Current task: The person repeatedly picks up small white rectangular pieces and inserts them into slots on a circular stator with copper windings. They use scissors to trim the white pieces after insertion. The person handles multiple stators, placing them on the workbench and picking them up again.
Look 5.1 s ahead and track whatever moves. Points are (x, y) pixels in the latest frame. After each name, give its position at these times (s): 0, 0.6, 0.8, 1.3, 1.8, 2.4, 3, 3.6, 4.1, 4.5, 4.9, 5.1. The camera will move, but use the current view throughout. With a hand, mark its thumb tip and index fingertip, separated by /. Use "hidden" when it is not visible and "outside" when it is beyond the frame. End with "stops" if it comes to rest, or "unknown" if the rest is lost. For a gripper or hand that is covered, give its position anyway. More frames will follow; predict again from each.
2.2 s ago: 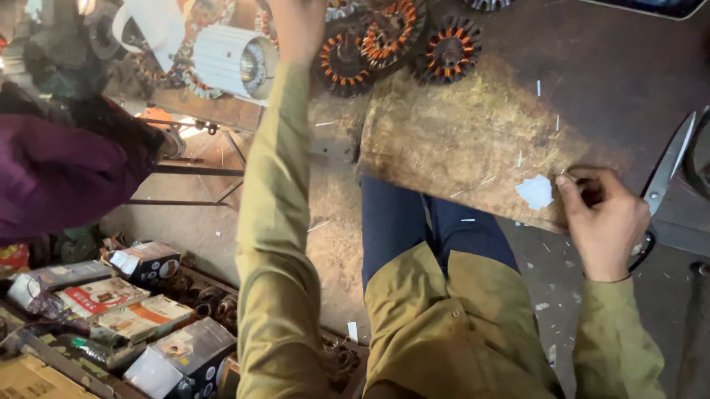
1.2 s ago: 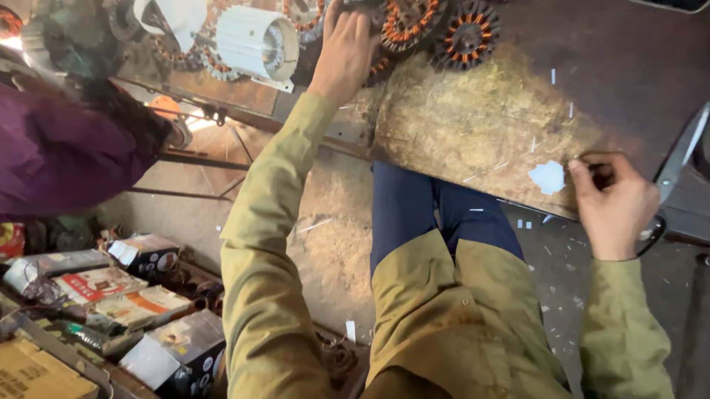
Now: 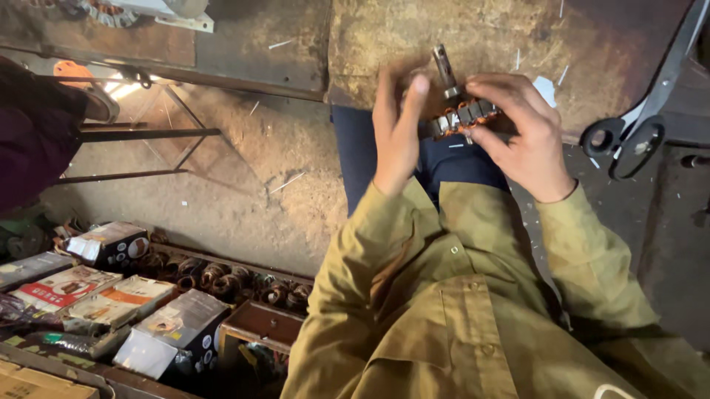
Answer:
round stator with copper windings and shaft: (458, 117) (491, 100) (500, 86) (501, 96) (464, 69) (458, 63) stops
large scissors with black handles: (659, 91) (659, 91) (659, 91) (659, 91) (659, 91) (659, 91) (604, 136) (516, 171) (632, 84) stops
small white insulation piece: hidden hidden hidden hidden hidden (497, 164) (488, 139) (497, 134) (499, 154) (494, 161) (495, 165) (486, 154)
left hand: (423, 84)/(427, 73) (470, 114)/(451, 99) (487, 106)/(475, 97) (497, 110)/(503, 99) (442, 63)/(438, 46) (487, 166)/(489, 158) (480, 143)/(487, 138) (491, 141)/(495, 137) (490, 157)/(494, 149) (484, 163)/(484, 155) (487, 174)/(482, 161) (481, 166)/(473, 155)
right hand: (469, 128)/(478, 86) (505, 113)/(535, 92) (513, 102)/(536, 99) (518, 102)/(527, 107) (502, 155)/(537, 120) (510, 168)/(520, 159) (581, 202)/(574, 200) (495, 235)/(503, 226) (584, 144)/(608, 122) (500, 167)/(506, 160) (499, 156)/(504, 156) (494, 161)/(495, 151)

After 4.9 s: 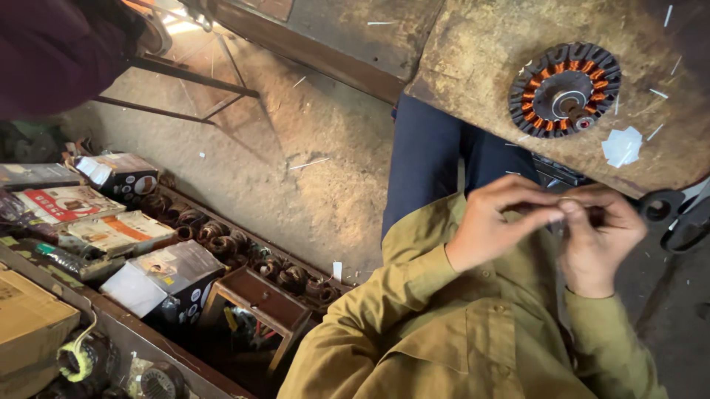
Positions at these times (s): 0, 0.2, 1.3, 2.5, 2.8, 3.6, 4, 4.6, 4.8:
round stator with copper windings and shaft: (565, 91) (565, 91) (586, 121) (589, 151) (593, 151) (569, 176) (574, 168) (559, 142) (558, 103)
small white insulation piece: (560, 206) (553, 193) (627, 142) (594, 172) (602, 169) (577, 190) (588, 172) (571, 150) hidden
left hand: (552, 214)/(550, 199) (546, 203)/(540, 190) (588, 129)/(596, 87) (580, 169)/(593, 132) (588, 170)/(589, 143) (568, 223)/(577, 168) (563, 200)/(567, 155) (541, 159)/(533, 126) (547, 105)/(535, 71)
right hand: (565, 199)/(570, 201) (558, 202)/(561, 192) (632, 151)/(632, 142) (605, 181)/(609, 178) (611, 176)/(613, 172) (572, 201)/(610, 191) (572, 190)/(615, 170) (571, 171)/(621, 139) (616, 167)/(668, 148)

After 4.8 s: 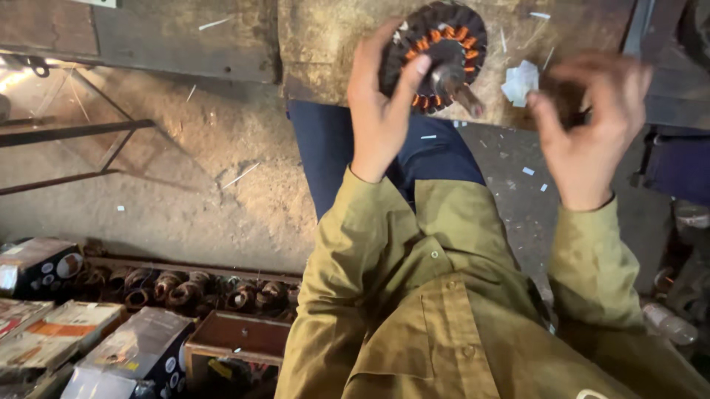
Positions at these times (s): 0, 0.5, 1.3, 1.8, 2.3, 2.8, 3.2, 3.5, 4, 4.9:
round stator with copper windings and shaft: (435, 58) (432, 58) (432, 58) (432, 58) (432, 58) (432, 58) (432, 58) (432, 58) (432, 58) (465, 105)
large scissors with black handles: (636, 39) (636, 39) (623, 97) (536, 175) (508, 162) (612, 86) stops
small white insulation piece: hidden (477, 138) (485, 145) (504, 140) (497, 138) (489, 157) (497, 169) (502, 167) (482, 171) (486, 121)
left hand: (426, 62)/(401, 27) (459, 156)/(454, 141) (479, 151)/(481, 143) (497, 148)/(501, 141) (492, 148)/(493, 137) (478, 161)/(481, 152) (487, 173)/(486, 167) (489, 186)/(490, 171) (487, 175)/(476, 168) (462, 133)/(456, 87)
right hand: (516, 104)/(556, 70) (484, 144)/(493, 135) (579, 173)/(598, 178) (517, 246)/(501, 222) (484, 232)/(497, 221) (528, 154)/(537, 141) (500, 175)/(505, 163) (502, 167)/(510, 163) (494, 170)/(496, 158) (491, 127)/(497, 127)

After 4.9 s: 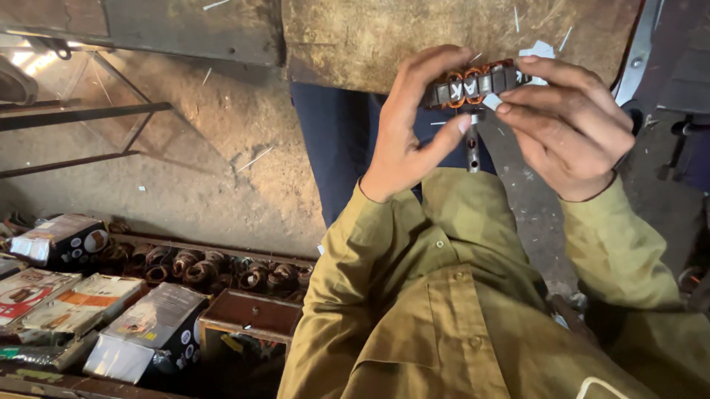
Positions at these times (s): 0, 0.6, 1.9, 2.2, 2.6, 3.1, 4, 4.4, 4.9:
round stator with copper windings and shaft: (472, 85) (475, 83) (466, 109) (458, 110) (455, 61) (445, 38) stops
small white insulation piece: (493, 102) (491, 96) (480, 107) (470, 99) hidden hidden hidden hidden hidden
small white insulation piece: hidden hidden hidden hidden hidden (511, 117) (487, 154) (482, 164) (532, 83)
left hand: (467, 115)/(461, 65) (480, 108)/(471, 68) (467, 151)/(449, 90) (452, 135)/(440, 99) (444, 74)/(422, 30) (441, 104)/(430, 96) (482, 172)/(476, 157) (484, 172)/(471, 161) (430, 35)/outside
right hand: (497, 109)/(503, 108) (506, 103)/(506, 99) (479, 136)/(510, 105) (461, 127)/(498, 93) (541, 76)/(578, 43) (513, 122)/(523, 123) (489, 156)/(494, 153) (492, 162)/(493, 153) (558, 74)/(551, 69)

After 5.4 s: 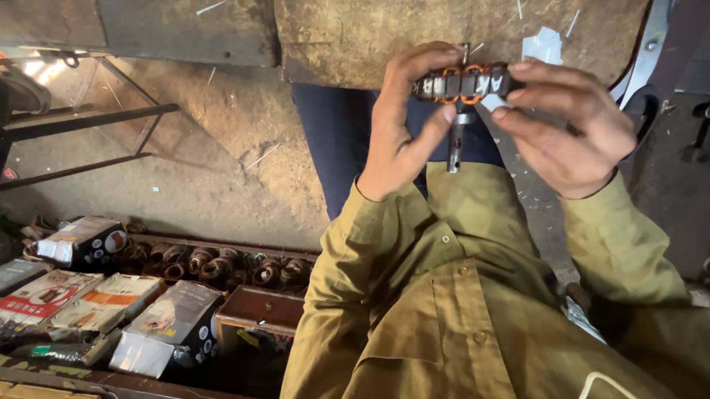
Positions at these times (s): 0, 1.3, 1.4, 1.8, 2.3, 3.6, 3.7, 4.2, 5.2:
round stator with copper windings and shaft: (464, 84) (468, 79) (469, 79) (472, 75) (476, 76) (453, 104) (454, 98) (448, 33) (440, 35)
small white insulation piece: (493, 102) (487, 93) (489, 94) (492, 88) (493, 86) (472, 89) (472, 82) hidden hidden
left hand: (456, 106)/(450, 64) (476, 102)/(459, 67) (477, 102)/(459, 67) (481, 97)/(461, 66) (481, 97)/(464, 65) (451, 123)/(429, 92) (453, 119)/(427, 88) (425, 39)/(397, 2) (495, 130)/(497, 126)
right hand: (493, 111)/(497, 113) (497, 94)/(498, 97) (499, 96)/(501, 96) (495, 90)/(498, 87) (497, 92)/(514, 77) (461, 122)/(502, 86) (463, 115)/(502, 77) (515, 121)/(543, 85) (581, 153)/(612, 141)

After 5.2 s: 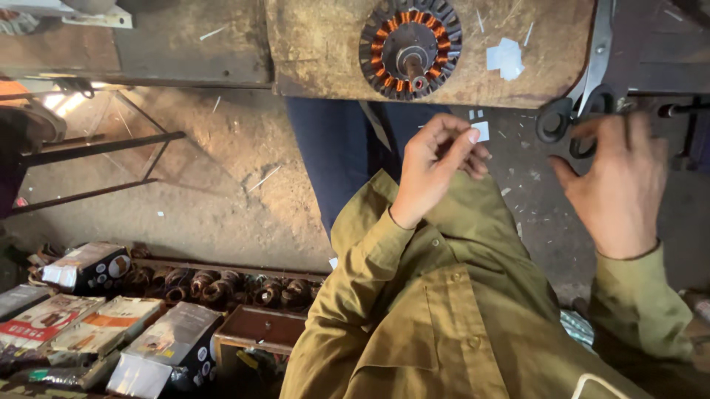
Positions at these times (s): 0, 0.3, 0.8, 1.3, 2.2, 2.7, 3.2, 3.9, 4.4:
round stator with copper windings and shaft: (410, 48) (410, 48) (410, 48) (410, 48) (410, 48) (410, 48) (434, 48) (434, 90) (446, 83)
large scissors with black handles: (598, 55) (569, 98) (492, 151) (564, 95) (582, 40) stops
small white insulation piece: (479, 131) (482, 127) (488, 111) (469, 119) (488, 139) (465, 155) (485, 44) (453, 107) (464, 96)
left hand: (475, 136)/(477, 132) (474, 134)/(480, 130) (482, 119)/(485, 115) (465, 128)/(466, 118) (473, 164)/(469, 146) (467, 158)/(454, 147) (428, 65)/(406, 27) (442, 114)/(427, 81) (458, 107)/(439, 75)
right hand: (556, 153)/(581, 139) (557, 178)/(551, 165) (470, 220)/(481, 207) (529, 156)/(586, 136) (487, 141)/(495, 141) (481, 148)/(480, 143) (497, 49)/(501, 41) (468, 113)/(465, 106) (469, 100)/(479, 89)

